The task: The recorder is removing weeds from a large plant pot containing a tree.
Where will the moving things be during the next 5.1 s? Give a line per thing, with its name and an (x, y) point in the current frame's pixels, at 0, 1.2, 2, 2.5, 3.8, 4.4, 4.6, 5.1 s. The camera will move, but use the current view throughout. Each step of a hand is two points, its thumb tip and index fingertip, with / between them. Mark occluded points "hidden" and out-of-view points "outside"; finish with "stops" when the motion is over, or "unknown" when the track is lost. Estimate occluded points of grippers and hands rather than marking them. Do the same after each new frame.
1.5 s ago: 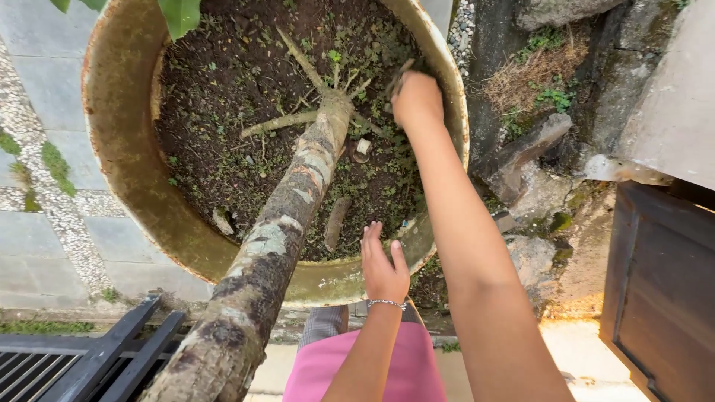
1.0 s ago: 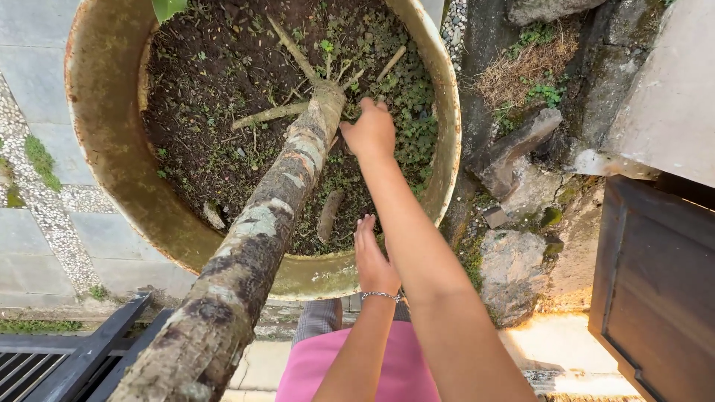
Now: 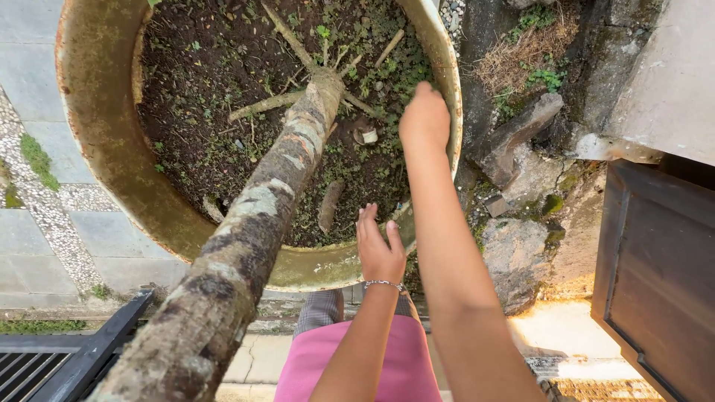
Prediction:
clump of green weeds: hidden hidden (425, 108) (416, 136) (401, 179) (413, 157) (418, 149) (429, 128)
left hand: (390, 222)/(374, 206) (384, 220)/(369, 204) (383, 220)/(369, 205) (382, 222)/(368, 206) (376, 236)/(363, 219) stops
right hand: (410, 104)/(415, 104) (417, 116)/(417, 109) (406, 132)/(416, 111) (404, 167)/(411, 151) (391, 196)/(396, 186) (400, 151)/(397, 136) (399, 156)/(398, 147) (413, 146)/(418, 136)

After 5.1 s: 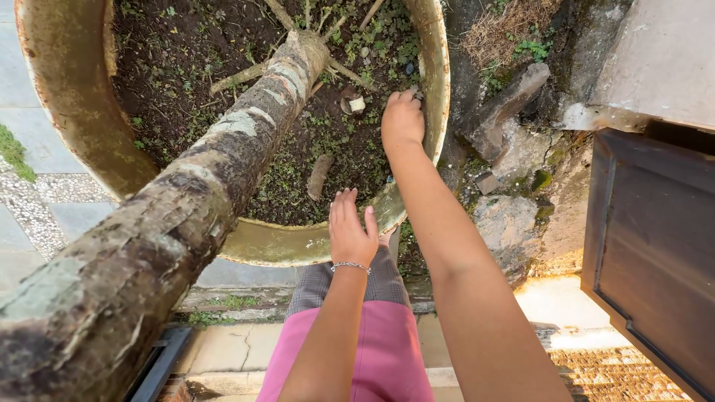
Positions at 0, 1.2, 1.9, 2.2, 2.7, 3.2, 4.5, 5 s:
clump of green weeds: (417, 95) (401, 117) (413, 65) (410, 56) (375, 49) (336, 42) (390, 39) (358, 52)
right hand: (400, 115)/(405, 104) (405, 164)/(411, 142) (402, 88)/(404, 77) (395, 76)/(397, 65) (399, 56)/(403, 42) (324, 51)/(338, 23) (388, 52)/(396, 36) (375, 69)/(356, 47)

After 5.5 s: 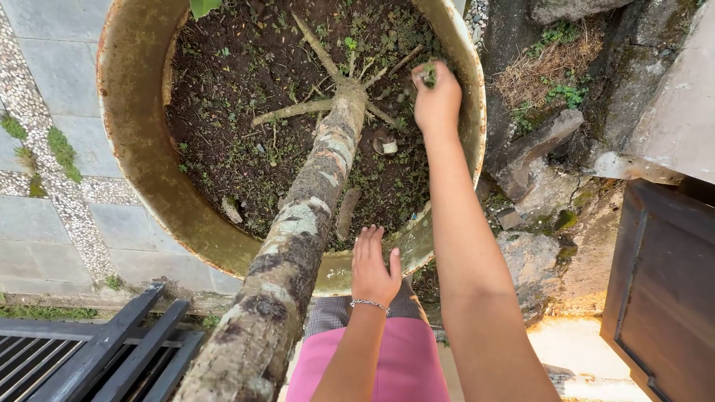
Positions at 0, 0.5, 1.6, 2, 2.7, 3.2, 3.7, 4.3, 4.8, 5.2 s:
clump of green weeds: (429, 76) (351, 50) (408, 61) hidden hidden hidden (334, 224) (259, 200) (168, 145) (164, 60)
left hand: (394, 249)/(379, 229) (394, 248)/(379, 226) (388, 247)/(374, 226) (378, 249)/(370, 228) (356, 271)/(357, 251) (348, 274)/(343, 253) (291, 282)/(299, 258) (133, 256)/(169, 219) outside outside
right hand: (417, 79)/(417, 77) (367, 47)/(342, 44) (405, 71)/(413, 60) (404, 199)/(407, 179) (401, 212)/(401, 211) (387, 208)/(388, 208) (328, 261)/(339, 243) (202, 242)/(214, 221) outside outside

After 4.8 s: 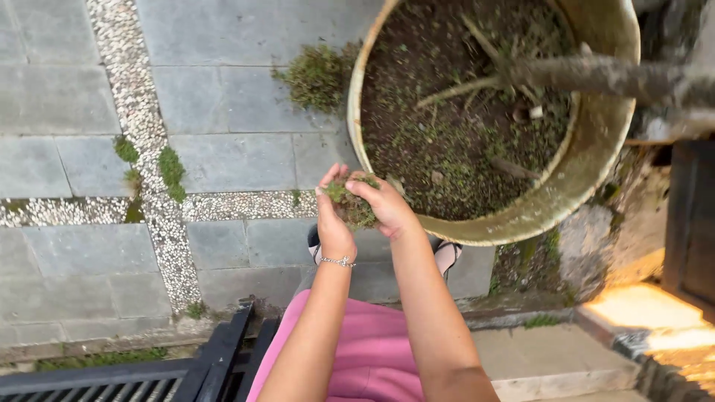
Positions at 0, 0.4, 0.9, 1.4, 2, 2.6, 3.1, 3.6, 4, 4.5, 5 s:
clump of green weeds: (351, 201) (327, 145) (322, 106) stops
small pinch of weed sprigs: hidden hidden hidden hidden hidden hidden hidden (415, 186) (373, 172) (391, 160) (402, 161)
left hand: (317, 189)/(334, 166) (272, 137)/(280, 126) (298, 148)/(304, 136) (359, 188)/(366, 181) (386, 199)/(389, 187) (377, 196)/(379, 182) (377, 194)/(377, 180) (376, 194)/(377, 179) (374, 192)/(374, 178) (370, 189)/(370, 176) (369, 187)/(368, 174)
right hand: (352, 183)/(347, 180) (310, 107)/(314, 107) (322, 136)/(322, 135) (449, 191)/(447, 185) (457, 203)/(463, 209) (428, 210)/(448, 206) (417, 200)/(418, 193) (416, 182)/(417, 180) (381, 180)/(373, 169) (389, 160)/(388, 155) (397, 159)/(397, 158)

